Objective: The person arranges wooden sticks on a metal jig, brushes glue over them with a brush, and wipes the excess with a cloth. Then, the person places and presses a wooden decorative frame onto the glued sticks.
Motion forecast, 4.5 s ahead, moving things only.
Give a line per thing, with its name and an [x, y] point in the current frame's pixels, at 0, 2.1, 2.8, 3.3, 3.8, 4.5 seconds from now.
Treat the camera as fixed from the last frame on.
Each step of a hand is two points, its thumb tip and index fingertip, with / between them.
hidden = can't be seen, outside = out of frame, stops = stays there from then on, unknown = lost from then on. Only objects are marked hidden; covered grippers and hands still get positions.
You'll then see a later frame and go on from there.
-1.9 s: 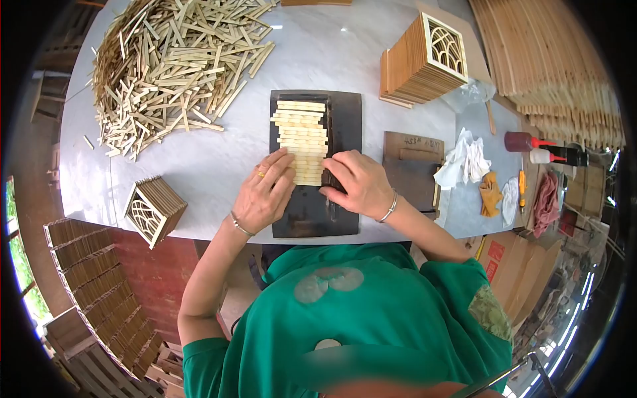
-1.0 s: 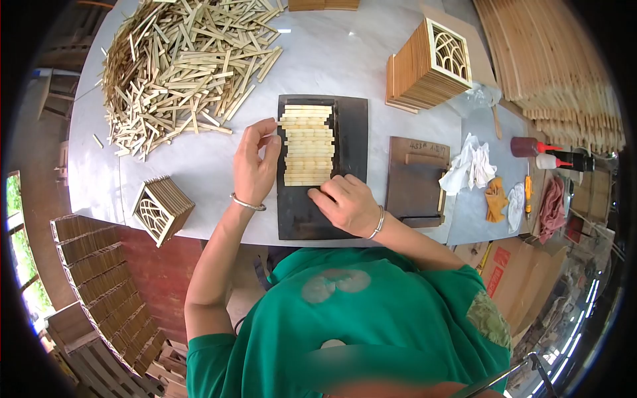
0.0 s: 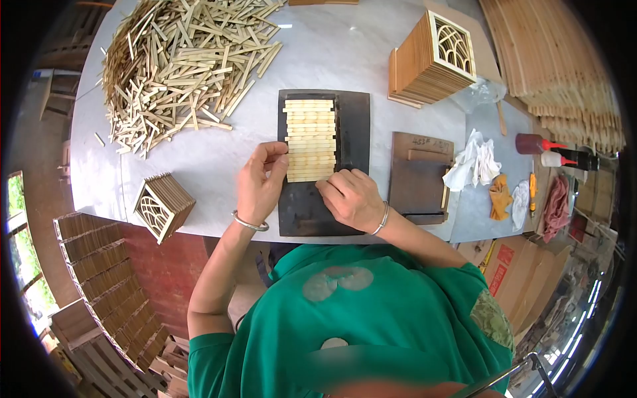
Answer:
left hand: [283, 156]/[282, 148] [285, 112]/[284, 106] [280, 117]/[280, 113] [278, 125]/[279, 119] [280, 139]/[282, 133] [273, 164]/[275, 157]

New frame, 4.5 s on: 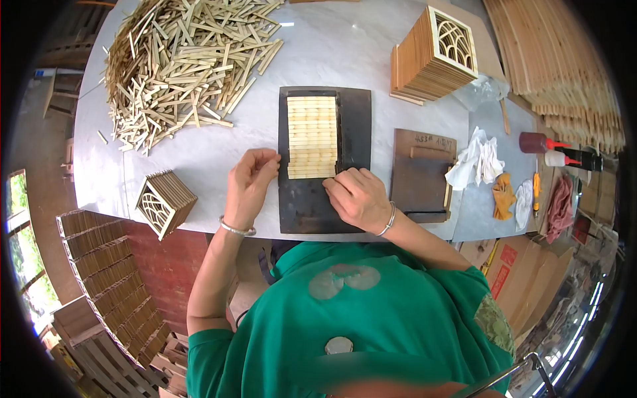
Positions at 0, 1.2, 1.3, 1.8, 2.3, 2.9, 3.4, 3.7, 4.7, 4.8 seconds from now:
left hand: [274, 161]/[276, 154] [284, 177]/[286, 168] [285, 178]/[286, 168] [290, 182]/[292, 175] [292, 183]/[296, 173] [295, 184]/[300, 173] stops
right hand: [332, 190]/[329, 184] [335, 187]/[335, 183] [334, 187]/[334, 183] [335, 187]/[334, 182] [335, 187]/[334, 183] [326, 128]/[322, 111] [318, 119]/[308, 99] [319, 121]/[308, 101] [442, 162]/[441, 153] [460, 160]/[458, 151]

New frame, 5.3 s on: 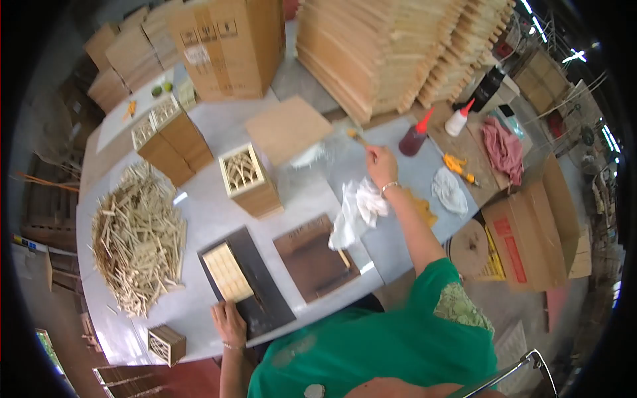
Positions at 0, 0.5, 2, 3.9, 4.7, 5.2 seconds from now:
wooden-handled glue brush: [362, 141] [361, 143] [379, 159] [312, 140] stops
right hand: [366, 155]/[367, 149] [367, 149]/[373, 147] [386, 147]/[383, 154] [305, 148]/[310, 148] [300, 142]/[309, 150] [303, 137]/[312, 145]

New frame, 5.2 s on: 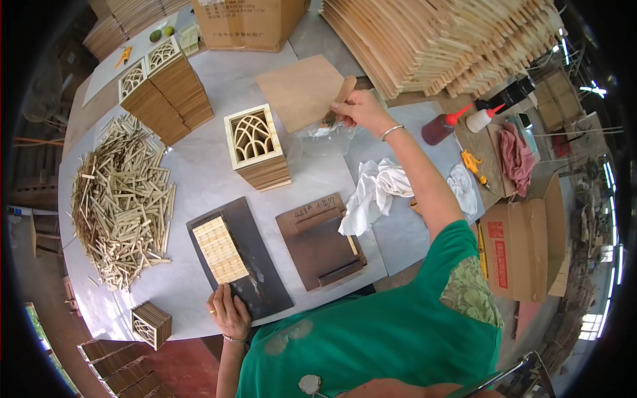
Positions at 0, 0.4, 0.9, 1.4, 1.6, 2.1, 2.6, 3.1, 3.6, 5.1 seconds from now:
wooden-handled glue brush: [337, 103] [336, 107] [349, 106] [369, 94] [296, 141] [203, 234] [216, 217] [230, 256] [232, 273] [230, 265]
right hand: [328, 104]/[336, 115] [327, 105]/[335, 116] [350, 99]/[352, 109] [382, 83]/[379, 94] [315, 115]/[299, 130] [195, 244]/[202, 245] [209, 226]/[211, 222] [225, 261]/[223, 261] [228, 276]/[225, 275] [224, 271]/[223, 268]

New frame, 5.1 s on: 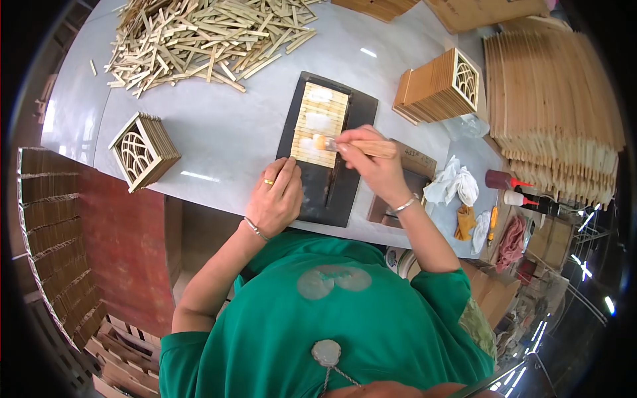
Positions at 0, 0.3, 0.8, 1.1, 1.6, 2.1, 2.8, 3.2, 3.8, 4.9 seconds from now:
wooden-handled glue brush: [354, 146] [366, 140] [365, 112] [363, 107] [372, 126] [360, 152] [367, 162] [371, 149] [346, 106] [359, 96]
right hand: [341, 147]/[338, 143] [349, 138]/[346, 138] [351, 110]/[348, 115] [350, 103]/[348, 106] [357, 122]/[354, 122] [346, 152]/[341, 147] [350, 160]/[347, 156] [355, 148]/[351, 144] [338, 108]/[336, 107] [348, 92]/[345, 97]

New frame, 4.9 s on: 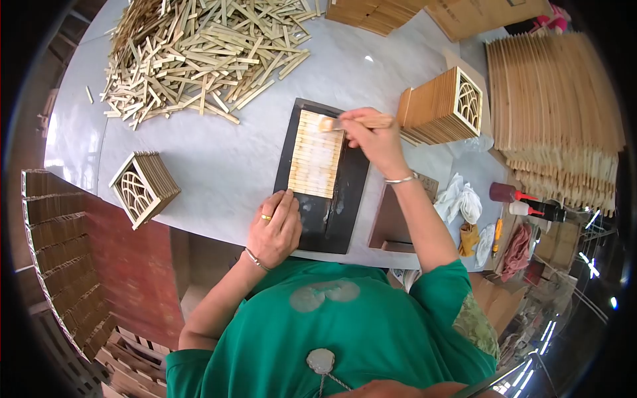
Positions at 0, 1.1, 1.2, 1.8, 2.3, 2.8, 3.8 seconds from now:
wooden-handled glue brush: [355, 123] [348, 147] [341, 153] [366, 194] [350, 177] [341, 168] [369, 163]
right hand: [344, 120]/[341, 125] [340, 148]/[335, 146] [336, 155]/[332, 152] [350, 195]/[344, 189] [341, 181]/[336, 177] [335, 172]/[331, 166] [361, 155]/[351, 159]

